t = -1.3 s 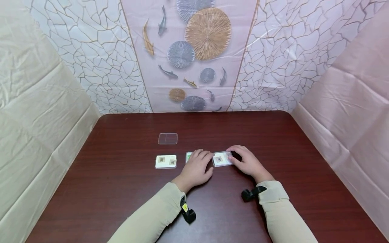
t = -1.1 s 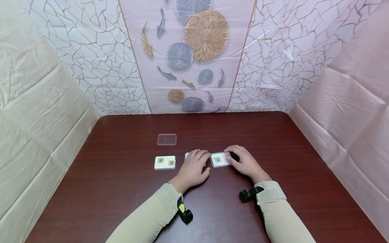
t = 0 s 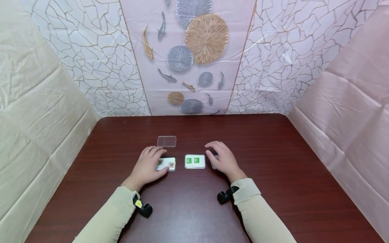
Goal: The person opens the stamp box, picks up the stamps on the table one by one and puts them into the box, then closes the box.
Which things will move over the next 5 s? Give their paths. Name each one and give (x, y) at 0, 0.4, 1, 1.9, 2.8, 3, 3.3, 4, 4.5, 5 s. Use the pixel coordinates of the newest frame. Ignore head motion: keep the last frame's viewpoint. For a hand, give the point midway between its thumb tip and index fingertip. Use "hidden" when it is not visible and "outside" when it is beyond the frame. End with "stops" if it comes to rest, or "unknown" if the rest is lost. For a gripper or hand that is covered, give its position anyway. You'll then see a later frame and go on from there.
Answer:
clear plastic box lid: (167, 141) (167, 141) (166, 142) (163, 152) (164, 164) stops
left hand: (172, 159) (166, 162) (166, 162) (163, 157) (165, 164) stops
right hand: (210, 148) (190, 148) (175, 142) (173, 154) (171, 165) stops

